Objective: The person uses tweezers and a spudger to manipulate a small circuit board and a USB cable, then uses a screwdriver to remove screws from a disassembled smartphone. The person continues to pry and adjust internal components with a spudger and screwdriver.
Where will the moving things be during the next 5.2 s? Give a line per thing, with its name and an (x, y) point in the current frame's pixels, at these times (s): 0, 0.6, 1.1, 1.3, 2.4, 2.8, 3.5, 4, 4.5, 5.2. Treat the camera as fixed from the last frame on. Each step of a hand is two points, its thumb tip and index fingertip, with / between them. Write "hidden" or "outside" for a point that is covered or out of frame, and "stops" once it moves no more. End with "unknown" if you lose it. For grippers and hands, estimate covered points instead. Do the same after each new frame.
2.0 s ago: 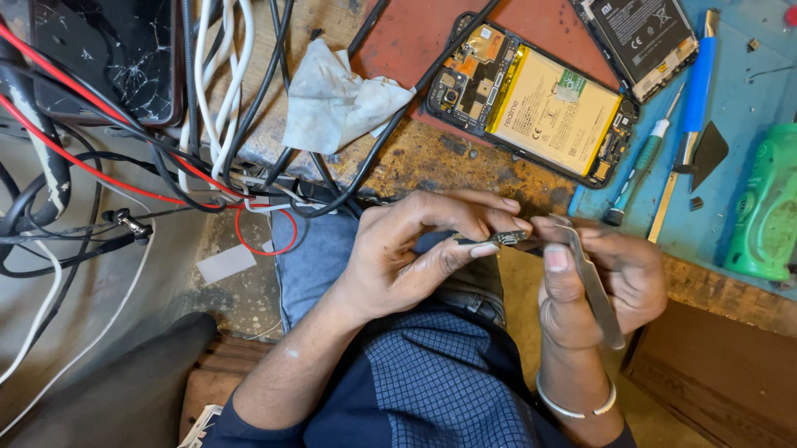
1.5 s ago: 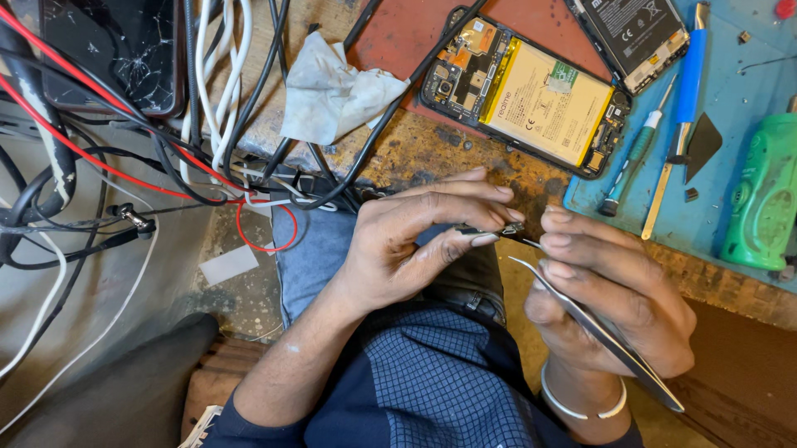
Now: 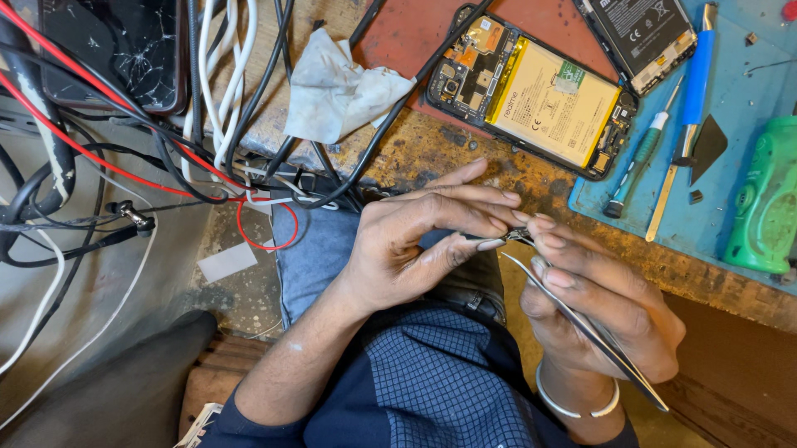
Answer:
small black circuit board: (513, 236) (456, 228) (435, 170) (483, 216) (308, 259) (71, 179) (156, 207) (221, 217) (237, 234) (229, 255)
curved metal tweezers: hidden hidden (644, 115) (625, 167) (559, 196) stops
white USB cable: (280, 200) (280, 200) (280, 200) (280, 200) (236, 232) outside outside hidden hidden hidden
left hand: (475, 245)/(485, 235) (424, 229)/(432, 220) (435, 184)/(435, 169) (475, 215)/(473, 198) (297, 297)/(296, 263) (90, 229)/(36, 144) (125, 235)/(143, 162) (194, 249)/(204, 184) (202, 267)/(213, 211) (196, 282)/(205, 228)
right hand: (529, 292)/(559, 268) (474, 267)/(508, 252) (669, 178)/(647, 170) (650, 190)/(637, 188) (367, 218)/(342, 197) (307, 365)/(306, 347) (335, 306)/(320, 240) (320, 298)/(329, 247) (295, 298)/(312, 256) (270, 310)/(269, 271)

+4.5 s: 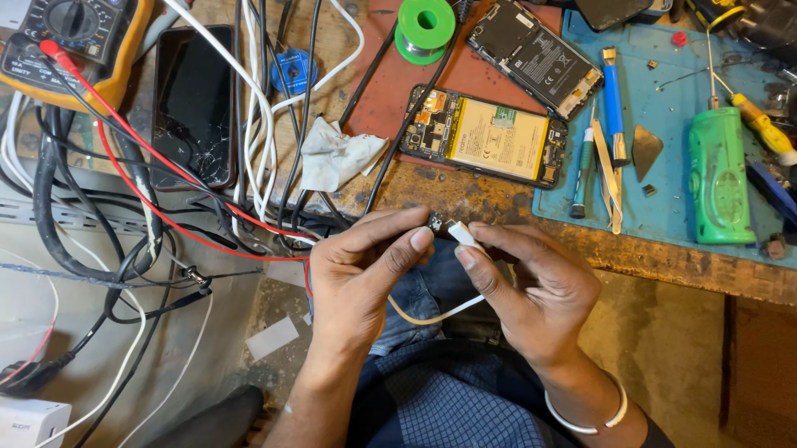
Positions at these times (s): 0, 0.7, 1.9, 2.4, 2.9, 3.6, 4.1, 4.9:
small black circuit board: (435, 223) (438, 230) (482, 219) (485, 234) (498, 249) (446, 211) (459, 234) (454, 235)
white USB cable: (426, 321) (423, 328) (435, 372) (448, 385) (373, 293) (317, 286) (301, 321) (284, 322)
blue-handled metal spudger: (614, 102) (614, 102) (614, 102) (614, 102) (614, 102) (628, 93) (574, 229) (518, 212)
left hand: (419, 242)/(418, 213) (422, 247)/(424, 218) (427, 248)/(437, 224) (456, 274)/(450, 224) (454, 283)/(452, 248) (422, 245)/(415, 224) (434, 244)/(423, 225) (431, 244)/(422, 220)
right hand: (468, 259)/(481, 227) (462, 260)/(468, 231) (481, 261)/(465, 252) (480, 271)/(465, 256) (476, 273)/(470, 252) (628, 116)/(647, 115) (548, 223)/(543, 200) (486, 226)/(481, 217)

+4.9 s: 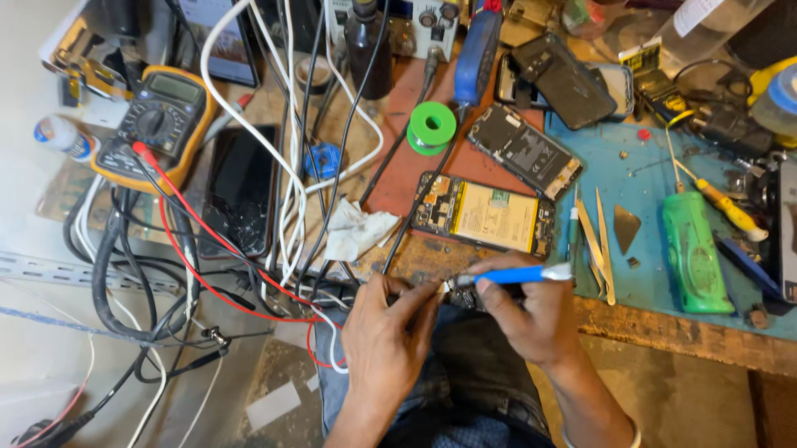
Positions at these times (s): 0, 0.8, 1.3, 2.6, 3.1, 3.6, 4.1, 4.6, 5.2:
white USB cable: (334, 358) (330, 360) (329, 362) (330, 371) (329, 369) (326, 369) (332, 374) (339, 375) (340, 374)
blue-handled metal spudger: (513, 275) (511, 274) (511, 275) (515, 277) (508, 284) (571, 275) (557, 319) (572, 326) (510, 346)
left hand: (440, 302)/(432, 281) (438, 299)/(430, 279) (437, 301)/(429, 280) (442, 312)/(432, 298) (442, 309)/(432, 295) (440, 313)/(430, 299) (441, 319)/(430, 300) stops
right hand: (486, 287)/(482, 279) (480, 285)/(478, 277) (481, 283)/(479, 278) (474, 282)/(477, 274) (469, 288)/(472, 278) (525, 273)/(522, 272) (530, 303)/(532, 282) (543, 332)/(577, 291) (473, 360)/(515, 302)

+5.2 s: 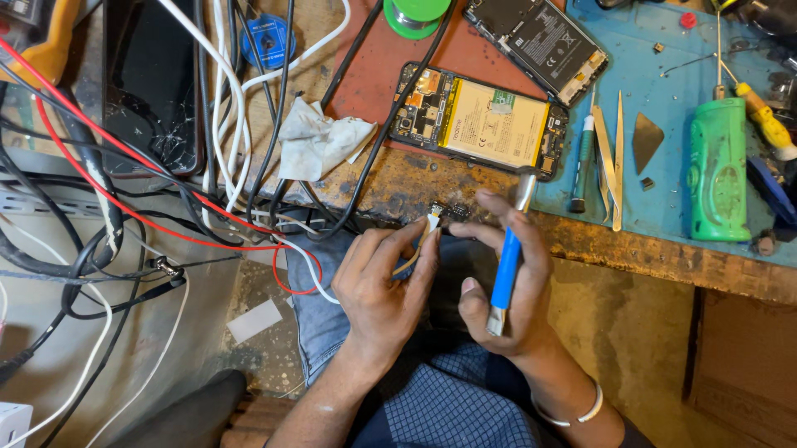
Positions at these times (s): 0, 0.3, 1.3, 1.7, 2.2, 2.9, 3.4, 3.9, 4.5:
white USB cable: (324, 294) (322, 295) (313, 302) (312, 302) (311, 301) (309, 301) (308, 302) (309, 320) (310, 321)
blue-handled metal spudger: (509, 261) (513, 272) (545, 276) (533, 262) (531, 273) (528, 274) (546, 282) (553, 246) (529, 228)
left hand: (433, 237)/(420, 220) (432, 237)/(419, 220) (430, 241)/(419, 221) (431, 241)/(420, 221) (430, 241)/(419, 222) (430, 238)/(419, 218) (429, 240)/(418, 222) (425, 238)/(415, 248) (429, 240)/(418, 246)
right hand: (466, 276)/(520, 214) (454, 291)/(532, 230) (494, 249)/(504, 232) (494, 248)/(505, 228) (488, 255)/(498, 235) (489, 257)/(494, 239) (501, 255)/(507, 243) (498, 240)/(503, 219) (479, 234)/(481, 228)

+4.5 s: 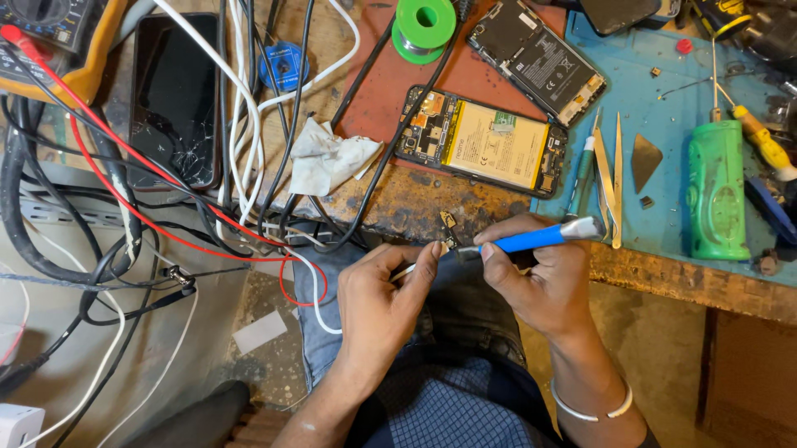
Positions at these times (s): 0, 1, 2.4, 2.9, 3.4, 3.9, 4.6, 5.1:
blue-handled metal spudger: (530, 239) (522, 236) (502, 225) (526, 236) (530, 258) (536, 259) (513, 249) (519, 247)
right hand: (483, 244)/(485, 239) (475, 245)/(480, 231) (464, 221)/(468, 203) (475, 224)/(487, 226) (477, 233)/(491, 236) (481, 240)/(494, 243) (477, 233)/(483, 232) (477, 234)/(486, 235)

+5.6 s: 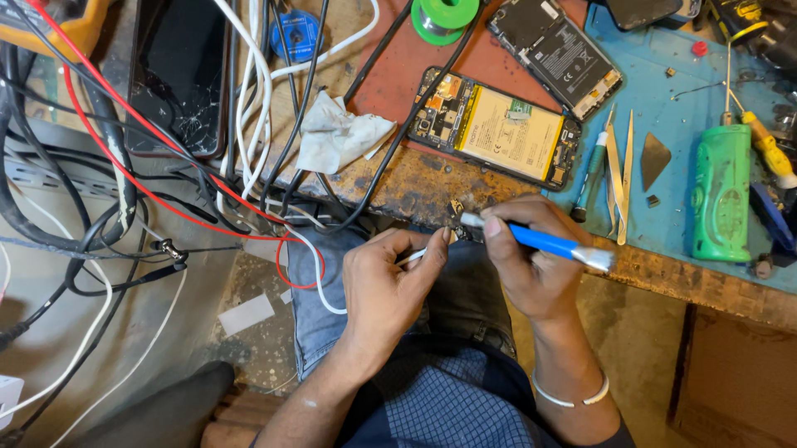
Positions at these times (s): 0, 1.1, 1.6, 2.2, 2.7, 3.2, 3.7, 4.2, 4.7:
small black circuit board: (458, 220) (442, 207) (459, 236) (459, 243) (466, 251) (463, 252) (493, 241) (467, 277) (464, 299)
white USB cable: (325, 304) (311, 303) (313, 309) (313, 306) (313, 307) (316, 301) (318, 294) (314, 278) (310, 265)
blue-handled metal spudger: (538, 240) (636, 126) stops
left hand: (444, 237)/(429, 248) (435, 247)/(421, 212) (453, 269)/(442, 241) (452, 271)/(442, 242) (459, 276)/(445, 253) (458, 283)/(447, 258) (455, 280)/(436, 235) (428, 281)/(429, 259) (419, 296)/(427, 283)
right hand: (489, 226)/(495, 228) (638, 160)/(654, 152) (479, 257)/(473, 250) (485, 257)/(477, 241) (477, 258)/(473, 247) (475, 258)/(471, 248) (508, 248)/(497, 249) (491, 262)/(474, 262) (490, 306)/(488, 292)

